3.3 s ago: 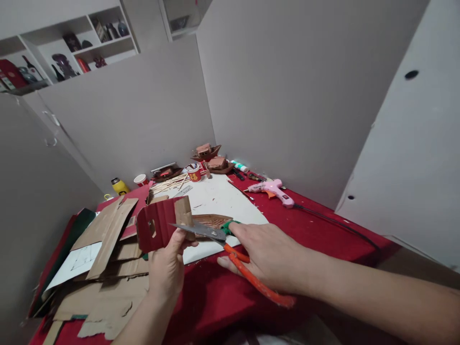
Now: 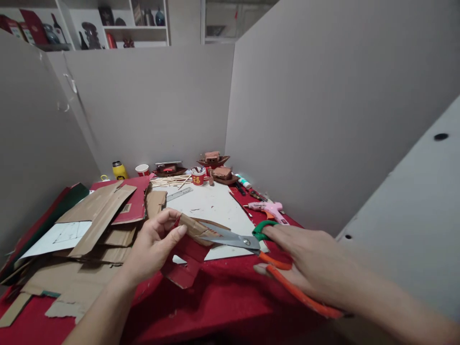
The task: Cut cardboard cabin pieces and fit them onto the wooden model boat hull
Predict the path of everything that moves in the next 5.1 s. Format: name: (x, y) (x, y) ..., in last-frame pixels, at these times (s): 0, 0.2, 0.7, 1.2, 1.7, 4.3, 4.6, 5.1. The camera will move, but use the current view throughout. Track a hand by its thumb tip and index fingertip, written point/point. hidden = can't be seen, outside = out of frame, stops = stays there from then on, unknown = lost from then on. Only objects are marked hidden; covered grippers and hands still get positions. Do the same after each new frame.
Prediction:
scissors with orange and green handles: (260, 247) (259, 247) (266, 248) (266, 237) (256, 223) hidden hidden hidden
red and brown cardboard piece with slot: (190, 249) (191, 250) (188, 245) (201, 239) (203, 242) (192, 236) (190, 232) (185, 232)
left hand: (188, 226)/(187, 225) (190, 228)/(191, 226) (188, 223)/(183, 219) (192, 234)/(185, 227) (203, 251)/(196, 221) (187, 250)/(176, 253) (187, 249)/(176, 260) (187, 258)/(175, 266)
right hand: (259, 259)/(270, 251) (257, 258)/(273, 254) (259, 260)/(277, 262) (251, 247)/(242, 261) (230, 224)/(229, 227) unknown

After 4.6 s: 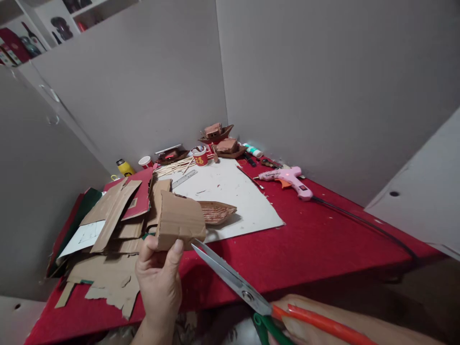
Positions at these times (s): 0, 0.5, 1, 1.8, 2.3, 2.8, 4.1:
scissors with orange and green handles: hidden hidden hidden (259, 251) (249, 252) (270, 263) (256, 252)
red and brown cardboard piece with slot: (180, 222) (176, 223) (177, 223) (183, 231) (177, 231) (179, 227) (221, 277)
left hand: (177, 240)/(168, 252) (181, 248)/(169, 258) (174, 239)/(173, 238) (183, 253)/(170, 256) (173, 239)/(161, 232) (174, 239)/(151, 219) (216, 248)/(216, 251)

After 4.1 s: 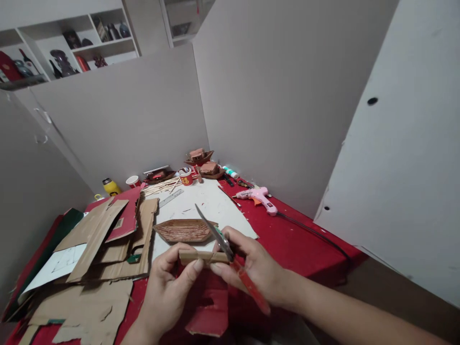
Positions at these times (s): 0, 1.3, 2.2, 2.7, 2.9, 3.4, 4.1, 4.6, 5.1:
scissors with orange and green handles: (234, 261) (243, 296) (245, 311) (249, 310) (245, 319) (247, 321) (230, 278) (235, 290) (246, 290)
red and brown cardboard piece with slot: (206, 287) (168, 332) (167, 341) (163, 341) outside (161, 337) (178, 222) (180, 230) (187, 233)
left hand: (201, 260)/(202, 264) (162, 314)/(169, 302) (173, 308)/(171, 312) (169, 306)/(173, 308) (178, 319)/(189, 313) (182, 285)/(195, 286) (187, 242)/(187, 237) (195, 244)/(200, 249) (200, 249)/(208, 249)
right hand: (214, 268)/(224, 258) (247, 319)/(261, 291) (249, 326)/(264, 307) (253, 334)/(268, 313) outside/(270, 327) outside/(280, 331) (221, 289)/(244, 304) (233, 327)/(231, 308) (244, 319)/(243, 310)

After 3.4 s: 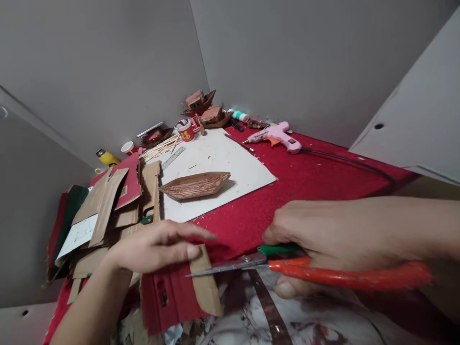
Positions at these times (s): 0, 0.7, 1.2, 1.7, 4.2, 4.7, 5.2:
scissors with orange and green handles: (272, 261) (250, 225) (257, 235) (268, 233) hidden (259, 228) (268, 227)
red and brown cardboard piece with slot: (181, 290) (178, 177) (183, 185) (191, 186) (162, 196) (175, 205) (182, 217)
left hand: (196, 241)/(210, 238) (193, 196)/(193, 192) (203, 197)/(211, 202) (211, 201)/(221, 199) (181, 195)/(178, 222) (192, 206)/(199, 221) (203, 226)/(204, 211)
right hand: (276, 286)/(311, 265) (241, 238)/(266, 246) (261, 273)/(251, 250) (272, 263)/(263, 249) unknown

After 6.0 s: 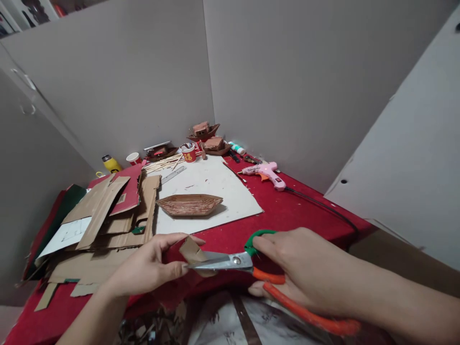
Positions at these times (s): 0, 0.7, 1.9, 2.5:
scissors with orange and green handles: (253, 264) (253, 267) (261, 281) (255, 244)
red and brown cardboard piece with slot: (185, 268) (191, 281) (200, 295) (165, 270)
left hand: (193, 271)/(202, 247) (197, 263)/(201, 253) (202, 276)/(202, 271) (168, 248)/(165, 240)
right hand: (251, 287)/(272, 268) (250, 292)/(271, 276) (254, 302)/(280, 289) (252, 261)/(270, 254)

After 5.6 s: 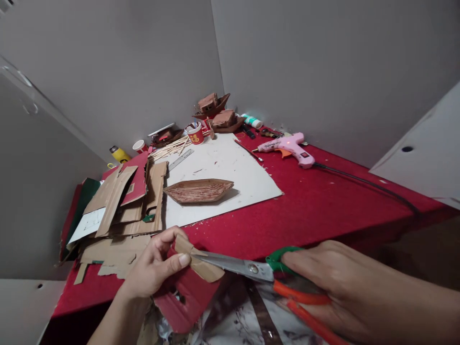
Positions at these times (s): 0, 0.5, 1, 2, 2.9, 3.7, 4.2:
scissors with orange and green handles: (275, 276) (274, 266) (274, 255) (204, 196) stops
red and brown cardboard piece with slot: (188, 287) (193, 300) (178, 276) (174, 238) (161, 247) (169, 245) (172, 209)
left hand: (190, 256)/(188, 252) (191, 263)/(185, 257) (172, 246)/(169, 238) (182, 221)/(180, 226) (169, 235)/(168, 239) (177, 236)/(177, 238) (168, 204)/(170, 192)

